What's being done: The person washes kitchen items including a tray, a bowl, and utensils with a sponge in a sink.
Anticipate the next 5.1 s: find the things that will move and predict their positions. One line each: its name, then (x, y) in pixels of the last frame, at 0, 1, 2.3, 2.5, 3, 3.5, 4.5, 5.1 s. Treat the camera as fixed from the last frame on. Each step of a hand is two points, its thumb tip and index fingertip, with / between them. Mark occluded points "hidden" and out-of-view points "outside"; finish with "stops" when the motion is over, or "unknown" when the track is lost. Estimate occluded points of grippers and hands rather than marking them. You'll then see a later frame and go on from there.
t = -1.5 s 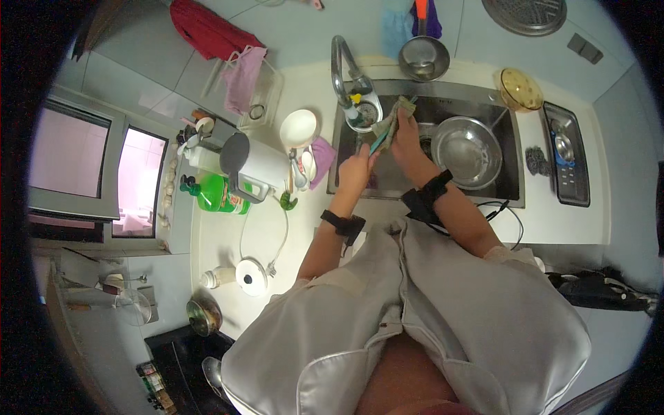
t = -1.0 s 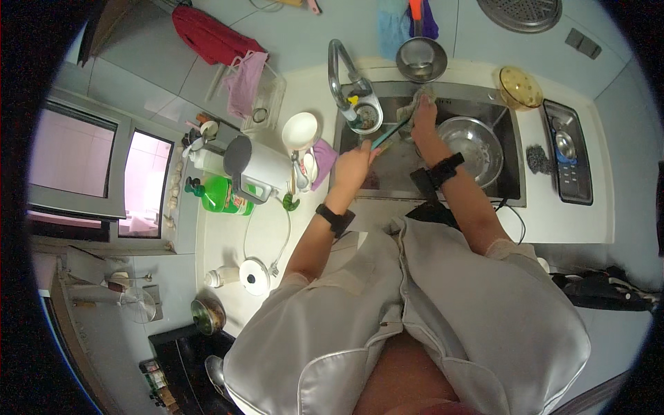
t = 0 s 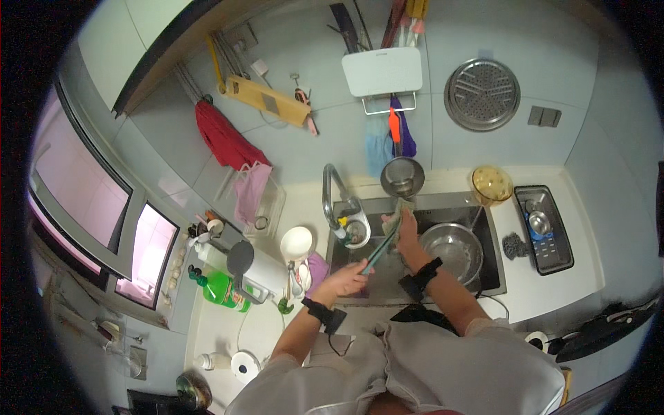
bunch of teal and dark chopsticks: (378, 254) (392, 233) (351, 227) (335, 219) (294, 224) (323, 244) (343, 259) (343, 247)
pale green dishcloth: (402, 212) (385, 214) (388, 244) (378, 242) (403, 228) (387, 226) (368, 222) (362, 226)
left hand: (366, 259)/(372, 270) (373, 228)/(377, 228) (302, 206)/(315, 211) (338, 207)/(350, 215) (278, 212)/(294, 222) (301, 236)/(317, 244) (349, 264)/(338, 260) (348, 252)/(341, 251)
right hand: (402, 209)/(395, 208) (385, 211)/(384, 210) (383, 243)/(383, 240) (377, 240)/(376, 239) (402, 231)/(400, 228) (386, 231)/(388, 229) (379, 230)/(368, 216) (370, 215)/(354, 212)

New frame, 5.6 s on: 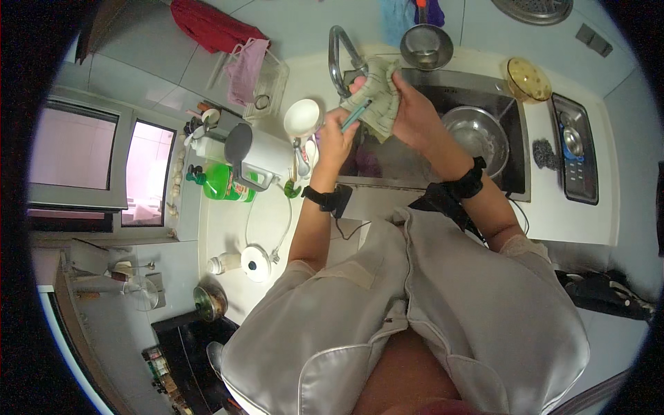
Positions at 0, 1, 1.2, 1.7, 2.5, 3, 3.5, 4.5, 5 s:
bunch of teal and dark chopsticks: (352, 117) (357, 110) (359, 110) (361, 113) (363, 104) (366, 97) (374, 128) (407, 79) (382, 85)
pale green dishcloth: (378, 95) (388, 87) (385, 93) (388, 96) (388, 83) (387, 98) (384, 84) (396, 89) (394, 109)
left hand: (356, 120)/(344, 113) (356, 121)/(347, 122) (357, 122)/(348, 124) (357, 125)/(346, 126) (364, 118)/(355, 123) (373, 115)/(374, 121) (385, 132)/(388, 144) (343, 104)/(364, 97) (365, 107)/(356, 87)
right hand: (397, 73)/(366, 71) (396, 75)/(374, 75) (390, 84)/(375, 77) (396, 85)/(374, 81) (392, 78)/(380, 81) (384, 91)/(377, 95) (382, 92)/(369, 95) (397, 87)/(381, 94) (392, 102)/(386, 103)

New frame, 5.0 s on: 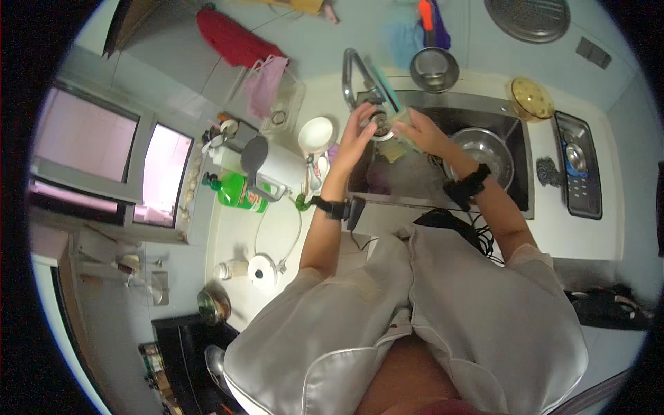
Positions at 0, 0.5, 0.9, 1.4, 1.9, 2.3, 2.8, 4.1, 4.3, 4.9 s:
bunch of teal and dark chopsticks: (392, 104) (347, 129) (344, 155) (377, 147) (381, 155) (382, 162) (333, 148) (319, 184) (317, 187) (316, 180)
pale green dishcloth: (403, 127) (410, 147) (459, 141) (531, 172) (536, 195) (532, 169) hidden (571, 214) (583, 213) (581, 195)
left hand: (375, 124)/(368, 105) (319, 118)/(332, 119) (324, 139)/(331, 144) (365, 137)/(368, 136) (360, 139)/(369, 146) (364, 146)/(373, 151) (334, 130)/(333, 136) (316, 170)/(307, 165) (312, 174)/(302, 166) (298, 177)/(289, 167)
right hand: (401, 120)/(396, 121) (410, 150)/(410, 148) (459, 150)/(460, 145) (526, 172)/(529, 169) (537, 201)/(541, 194) (523, 169)/(528, 152) (490, 142)/(492, 134) (577, 213)/(574, 218) (590, 206)/(585, 212) (574, 187)/(578, 193)

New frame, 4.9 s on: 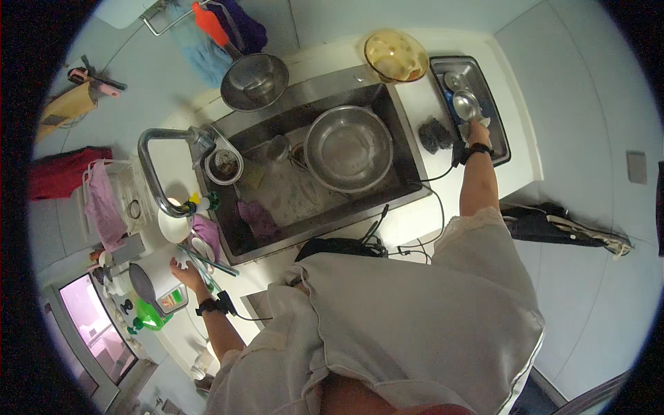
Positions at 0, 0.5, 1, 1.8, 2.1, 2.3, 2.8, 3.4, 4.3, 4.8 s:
pale green dishcloth: (476, 124) (461, 99) (266, 164) (252, 202) (241, 197) (262, 174) (263, 182) (258, 186) (231, 191) (242, 195)
small steel bowl with blue shell: (465, 105) (438, 94) (242, 196) (247, 183) (221, 207) (221, 209) (223, 206) (230, 206) (240, 228) (232, 222)
left hand: (186, 261)/(173, 257) (208, 254)/(204, 245) (258, 206)/(237, 194) (254, 186)/(250, 177) (234, 207)/(233, 203) (230, 206)/(217, 192) (240, 210)/(217, 201) (239, 208)/(221, 198) (223, 207)/(230, 194) (227, 211)/(225, 198)
right hand: (465, 120)/(471, 123) (449, 103)/(462, 101) (270, 176)/(265, 154) (265, 213)/(254, 204) (247, 207)/(247, 193) (263, 180)/(260, 159) (253, 186)/(256, 183) (253, 183)/(264, 184) (230, 203)/(232, 179) (248, 198)/(234, 187)

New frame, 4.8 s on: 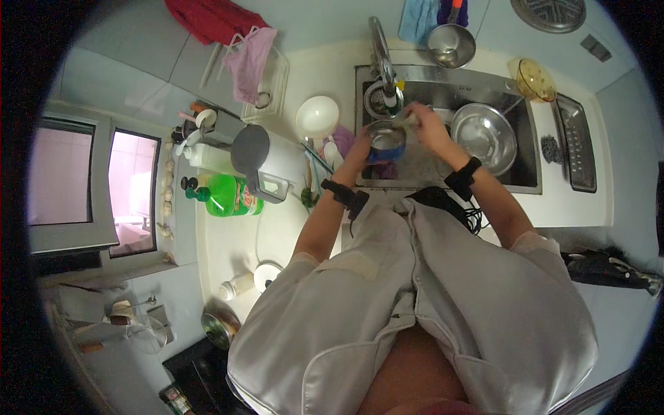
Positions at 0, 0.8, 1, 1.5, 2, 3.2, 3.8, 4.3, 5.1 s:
pale green dishcloth: (411, 120) (413, 143) (416, 137) (492, 130) (570, 196) (579, 203) (548, 165) (559, 177) (561, 215)
small steel bowl with blue shell: (386, 140) (392, 135) (398, 139) (364, 124) (332, 98) (344, 88) stops
perforated steel tray: (576, 143) (576, 143) (576, 143) (576, 143) (576, 143) (551, 143) (491, 133) (513, 137) (554, 167)
small clear round lid: hidden hidden hidden (567, 115) (567, 115) (530, 114) (450, 126) (432, 115) (404, 131)
left hand: (375, 135)/(374, 126) (375, 137)/(371, 132) (390, 144)/(394, 146) (364, 140)/(356, 138) (334, 126)/(329, 125) (469, 138)/(470, 126) (457, 141)/(458, 106) (453, 133)/(435, 94) (410, 129)/(420, 126)
right hand: (414, 125)/(408, 110) (417, 115)/(402, 127) (414, 120)/(407, 127) (504, 123)/(499, 125) (580, 199)/(574, 202) (583, 199)/(583, 196) (550, 159)/(551, 151) (559, 169)/(561, 168) (566, 209)/(565, 209)

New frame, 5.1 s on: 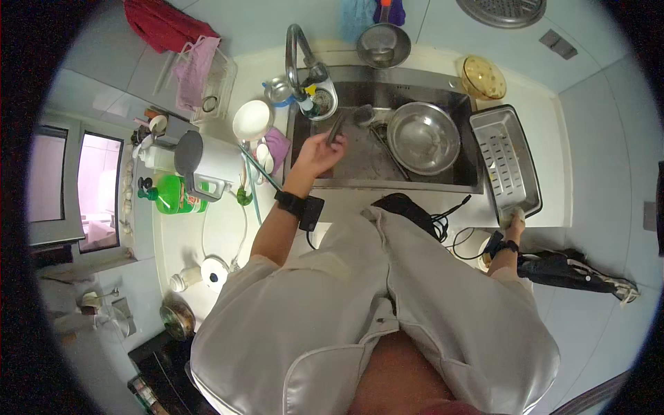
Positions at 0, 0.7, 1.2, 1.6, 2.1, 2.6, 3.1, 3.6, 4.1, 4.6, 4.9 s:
pale green dishcloth: (511, 215) (482, 131) (344, 127) (337, 132) (334, 125) (346, 112) (339, 107) (346, 107) (348, 121) (345, 126) (336, 110)
small clear round lid: (335, 131) (327, 130) (332, 126) (329, 125) (331, 114) (343, 100) (341, 97) (347, 103) (353, 120) (346, 125) (337, 106)
left hand: (329, 131)/(341, 127) (331, 137)/(316, 119) (318, 130)/(318, 110) (314, 130)/(307, 117) (304, 113)/(305, 112) (331, 120)/(319, 106) (316, 102)/(314, 95) (325, 113)/(320, 100) (324, 125)/(331, 111) (315, 113)/(322, 104) (305, 103)/(316, 100)
right hand: (517, 209)/(516, 209) (490, 124)/(497, 127) (335, 119)/(336, 109) (333, 121)/(331, 122) (329, 113)/(331, 109) (339, 102)/(344, 103) (335, 97)/(336, 96) (334, 98)/(340, 93) (336, 110)/(340, 101) (334, 117)/(333, 105) (328, 112)/(335, 97)

